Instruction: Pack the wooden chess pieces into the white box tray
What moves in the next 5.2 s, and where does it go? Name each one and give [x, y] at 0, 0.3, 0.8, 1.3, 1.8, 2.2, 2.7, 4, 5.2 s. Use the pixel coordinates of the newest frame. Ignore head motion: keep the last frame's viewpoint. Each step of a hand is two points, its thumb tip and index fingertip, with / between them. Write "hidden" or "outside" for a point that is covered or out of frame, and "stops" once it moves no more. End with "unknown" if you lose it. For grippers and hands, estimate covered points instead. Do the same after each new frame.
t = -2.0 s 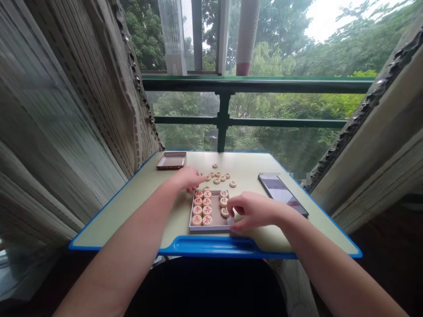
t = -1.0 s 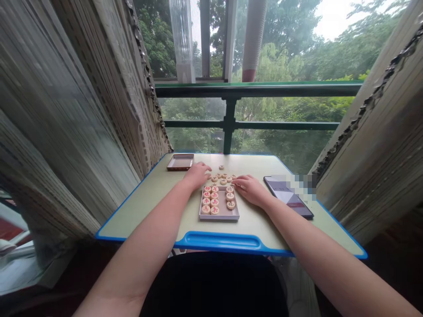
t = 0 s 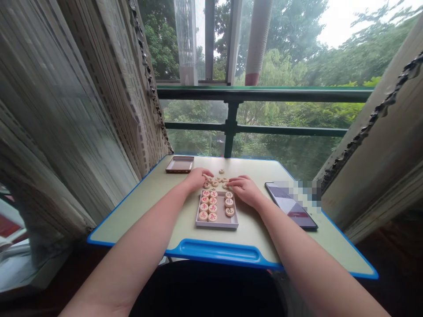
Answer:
round wooden chess piece with black character: hidden hidden hidden [232, 188] [233, 186] [235, 184] [231, 194] [229, 210] [230, 211]
left hand: [202, 180]/[212, 178] [202, 181]/[212, 179] [201, 181]/[211, 179] [204, 179]/[210, 177] [207, 179]/[211, 177] [209, 179]/[211, 180] [214, 180]/[216, 181] [212, 180]/[214, 181] [206, 179]/[212, 178]
right hand: [234, 186]/[225, 187] [235, 189]/[225, 187] [232, 187]/[229, 187] [234, 189]/[231, 186] [233, 189]/[232, 184] [234, 187]/[232, 184] [232, 200]/[230, 193] [232, 216]/[227, 209] [232, 194]/[230, 196]

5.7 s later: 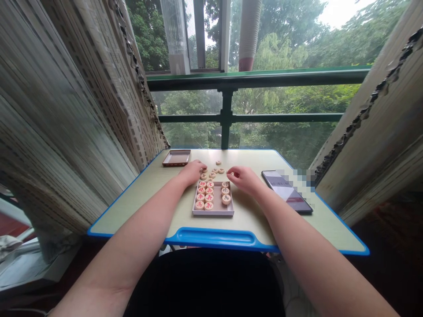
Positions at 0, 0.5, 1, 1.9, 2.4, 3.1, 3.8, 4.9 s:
round wooden chess piece with black character: [204, 171] [205, 171] [206, 166] [221, 169] [222, 169] [224, 167] [225, 167] [226, 187]
left hand: [199, 171]/[206, 168] [203, 171]/[208, 167] [205, 169]/[208, 166] [221, 173]/[219, 168] [223, 174]/[221, 168] [224, 170]/[224, 170] [224, 170]/[224, 171] [217, 172]/[216, 174]
right hand: [229, 175]/[227, 177] [229, 174]/[227, 176] [230, 175]/[227, 176] [225, 173]/[223, 166] [223, 173]/[223, 168] [224, 172]/[223, 166] [224, 173]/[223, 167] [226, 193]/[225, 188]

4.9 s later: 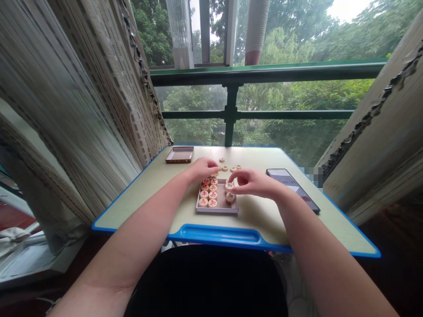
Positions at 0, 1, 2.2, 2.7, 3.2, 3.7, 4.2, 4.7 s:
round wooden chess piece with black character: [230, 185] [232, 202] [233, 205] stops
left hand: [222, 169]/[220, 171] [225, 170]/[217, 176] [213, 167]/[210, 173] [214, 167]/[210, 172] [215, 167]/[211, 173] [215, 170]/[216, 170] stops
right hand: [231, 190]/[229, 185] [236, 209]/[232, 200] [237, 205]/[232, 204] [236, 204]/[233, 204] [235, 204]/[226, 209] [235, 177]/[230, 177] [237, 170]/[233, 167] [240, 171]/[234, 169]

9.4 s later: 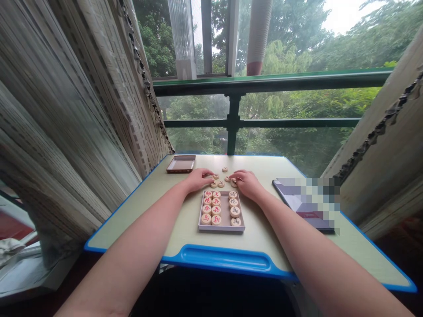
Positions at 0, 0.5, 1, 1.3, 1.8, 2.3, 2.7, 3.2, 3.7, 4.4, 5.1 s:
round wooden chess piece with black character: [234, 184] [234, 184] [234, 184] [234, 184] [234, 184] [234, 184] [234, 184] [234, 184] [236, 183] [238, 185] [227, 177]
left hand: [215, 181]/[214, 175] [216, 186]/[214, 179] [215, 182]/[219, 177] [209, 180]/[214, 179] [213, 180]/[216, 179] [209, 178]/[216, 178] [215, 178]/[220, 178] [216, 177]/[220, 179] [215, 175]/[219, 180] [220, 174]/[222, 178] [229, 182]/[229, 173]
right hand: [238, 179]/[229, 179] [242, 179]/[236, 176] [243, 177]/[239, 175] [241, 177]/[239, 173] [242, 176]/[239, 173] [242, 177]/[237, 176] [235, 179]/[231, 178] [238, 177]/[234, 174] [239, 181]/[237, 180] [238, 186]/[240, 183] [223, 175]/[230, 179]

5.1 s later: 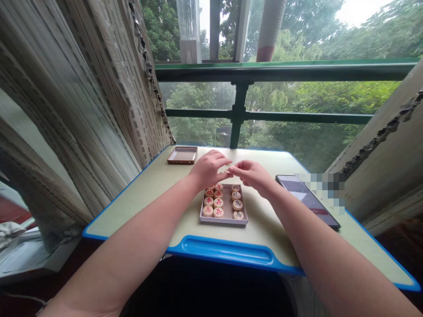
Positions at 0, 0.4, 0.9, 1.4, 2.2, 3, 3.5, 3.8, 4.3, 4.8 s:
round wooden chess piece with black character: [231, 169] [229, 168] [236, 171] [235, 188] [239, 183] hidden hidden hidden hidden hidden
round wooden chess piece with black character: hidden hidden [227, 172] [224, 175] [235, 187] [238, 194] [239, 197] [241, 192] [234, 176] [238, 186]
left hand: [233, 174]/[233, 165] [227, 171]/[228, 166] [232, 179]/[227, 174] [227, 182]/[223, 175] [237, 194]/[232, 188] [239, 201]/[234, 199] [240, 206]/[238, 198] [241, 197]/[243, 193] [236, 183]/[230, 177] [240, 191]/[239, 184]
right hand: [227, 167]/[233, 171] [231, 167]/[231, 166] [236, 166]/[238, 161] [238, 186]/[240, 188] [241, 182]/[242, 184] [239, 181]/[242, 182] [238, 179]/[241, 182] [238, 179]/[240, 183] [238, 178]/[241, 185] [245, 187]/[249, 189]

